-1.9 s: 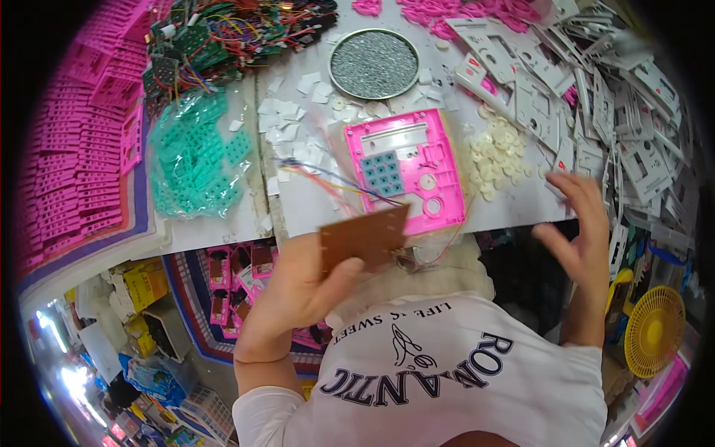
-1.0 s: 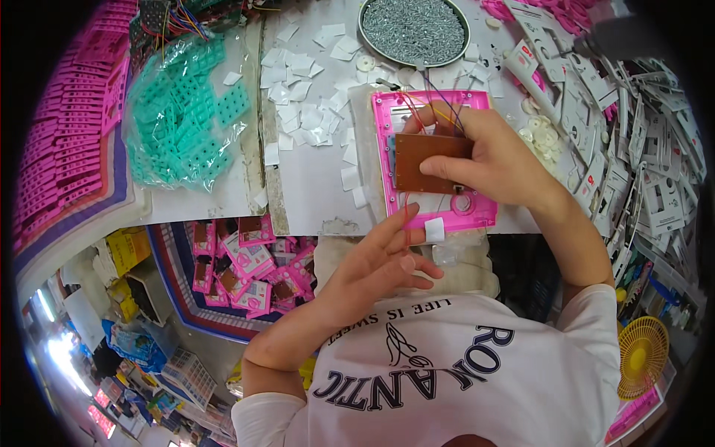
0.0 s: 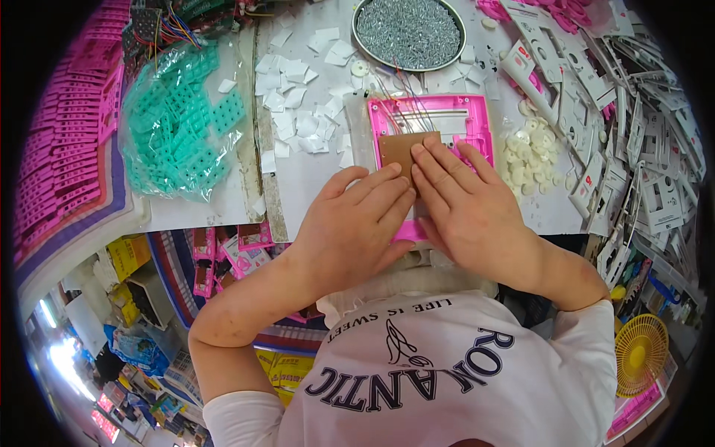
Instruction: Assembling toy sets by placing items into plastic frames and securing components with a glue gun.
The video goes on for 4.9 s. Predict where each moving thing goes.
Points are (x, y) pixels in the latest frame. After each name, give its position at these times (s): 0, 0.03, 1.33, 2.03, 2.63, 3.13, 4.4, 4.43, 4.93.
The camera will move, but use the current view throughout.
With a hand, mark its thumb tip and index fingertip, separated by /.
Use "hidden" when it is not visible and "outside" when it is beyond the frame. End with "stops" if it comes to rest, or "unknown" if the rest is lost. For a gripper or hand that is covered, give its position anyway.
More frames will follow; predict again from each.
gray electric screwdriver: hidden hidden (640, 207) (608, 144) (590, 115) (631, 198) (652, 199) (649, 198) (593, 217)
left hand: (404, 246)/(411, 196) (403, 245)/(410, 196) (430, 198)/(435, 185) (407, 190)/(397, 195) (414, 193)/(411, 191) (431, 181)/(431, 179) (447, 171)/(447, 158) (448, 171)/(448, 157) (394, 28)/(384, 29)
right hand: (433, 221)/(425, 173) (433, 220)/(423, 172) (616, 284)/(632, 153) (492, 152)/(488, 90) (458, 166)/(466, 100) (578, 264)/(566, 139) (622, 257)/(620, 141) (620, 253)/(617, 139) (483, 244)/(489, 173)

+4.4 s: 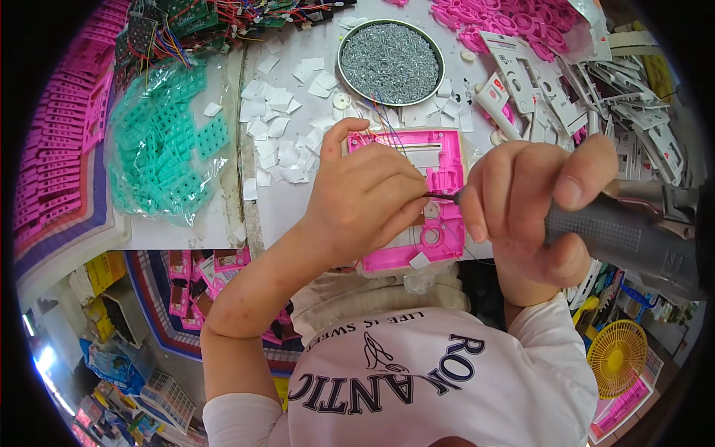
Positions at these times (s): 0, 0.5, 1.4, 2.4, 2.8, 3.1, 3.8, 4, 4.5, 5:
gray electric screwdriver: (606, 229) (554, 245) (554, 264) (513, 174) (543, 94) (535, 55) stops
small white adhesive backing square: (420, 260) (420, 260) (420, 260) (420, 260) (411, 254) (404, 250) (389, 240) stops
left hand: (421, 202)/(422, 191) (376, 59)/(366, 60) (381, 236)/(381, 231) (388, 250)/(377, 226) (410, 267)/(420, 253) (416, 267)/(425, 254) (378, 243)/(382, 231) (377, 240)/(379, 231) (371, 241)/(375, 232) (383, 242)/(383, 233)
right hand: (570, 281)/(573, 188) (452, 274)/(459, 213) (451, 324)/(445, 240) (344, 195)/(374, 170) (427, 107)/(449, 19) (491, 194)/(500, 160) (396, 228)/(396, 223) (398, 231)/(399, 223) stops

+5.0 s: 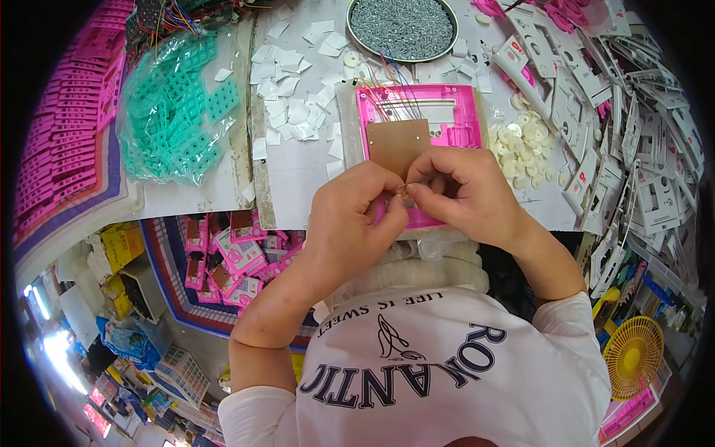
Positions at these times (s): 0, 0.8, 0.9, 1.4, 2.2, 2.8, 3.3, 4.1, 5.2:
small white adhesive backing square: (403, 199) (407, 200) (408, 200) (406, 195) (383, 159) (365, 134) hidden hidden hidden
left hand: (395, 202)/(395, 192) (391, 209)/(388, 198) (388, 206)/(387, 200) (396, 204)/(396, 197) (391, 195)/(398, 180) (344, 134)/(340, 123) (347, 202)/(336, 203) (416, 218)/(426, 205) (410, 225)/(427, 210)
right hand: (416, 192)/(416, 185) (422, 192)/(420, 184) (422, 192)/(420, 184) (418, 197)/(417, 183) (418, 217)/(411, 200) (424, 226)/(406, 206) (413, 242)/(398, 192) (458, 203)/(451, 180) (462, 227)/(468, 216)

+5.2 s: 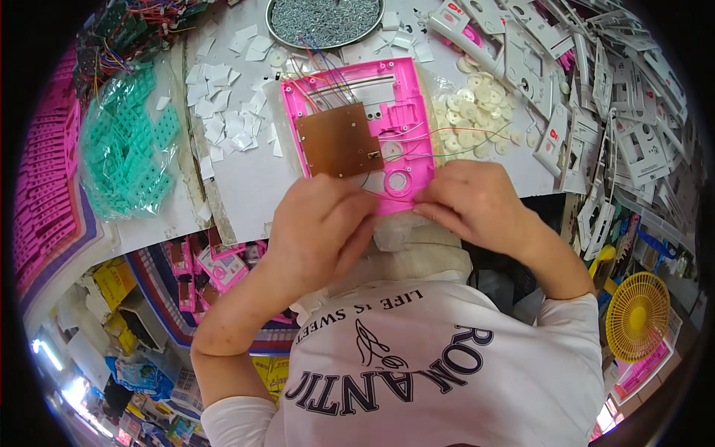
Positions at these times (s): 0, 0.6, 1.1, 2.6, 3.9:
left hand: (364, 217)/(374, 199) (343, 228)/(355, 222) (356, 233)/(368, 214) (314, 79)/(310, 70) (330, 93)/(328, 88)
right hand: (422, 209)/(426, 197) (415, 202)/(419, 189) (419, 210)/(418, 191) (355, 131)/(326, 115) (383, 109)/(384, 107)

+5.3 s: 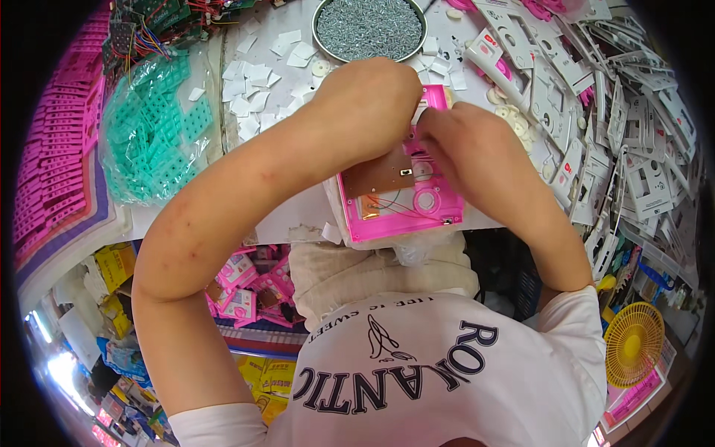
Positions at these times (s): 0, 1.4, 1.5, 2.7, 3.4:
left hand: (402, 118)/(394, 109) (404, 110)/(406, 94) (400, 104)/(400, 86) (368, 121)/(370, 112) (372, 140)/(374, 131)
right hand: (433, 151)/(433, 136) (428, 169)/(415, 137) (429, 171)/(417, 139) (388, 117)/(370, 101) (432, 135)/(400, 102)

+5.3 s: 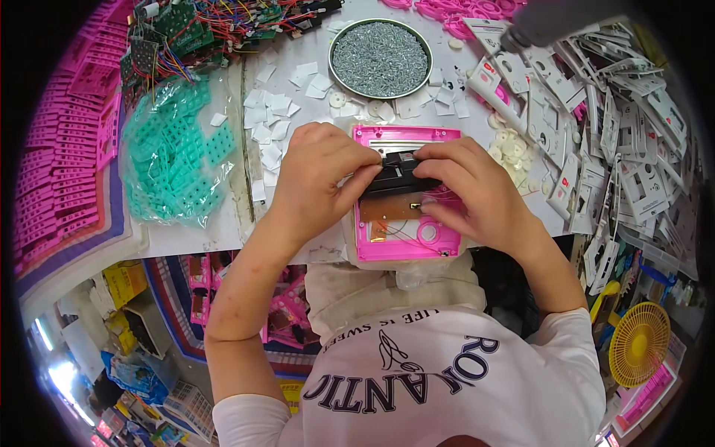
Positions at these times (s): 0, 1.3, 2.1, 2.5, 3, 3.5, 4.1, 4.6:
gray electric screwdriver: (559, 17) (559, 17) hidden hidden (582, 191) (580, 183) (535, 182) (537, 234)
black plastic compartment: (397, 174) (400, 190) (403, 189) (403, 189) (411, 186) (405, 188) (403, 190) (400, 190)
left hand: (370, 169)/(371, 161) (384, 178)/(376, 172) (379, 67)/(368, 63) (386, 56)/(377, 56) (400, 195)/(401, 186) (396, 214)/(383, 182) (400, 215)/(384, 175) (400, 216)/(387, 181)
right hand: (434, 207)/(421, 168) (433, 211)/(406, 184) (465, 171)/(455, 124) unknown

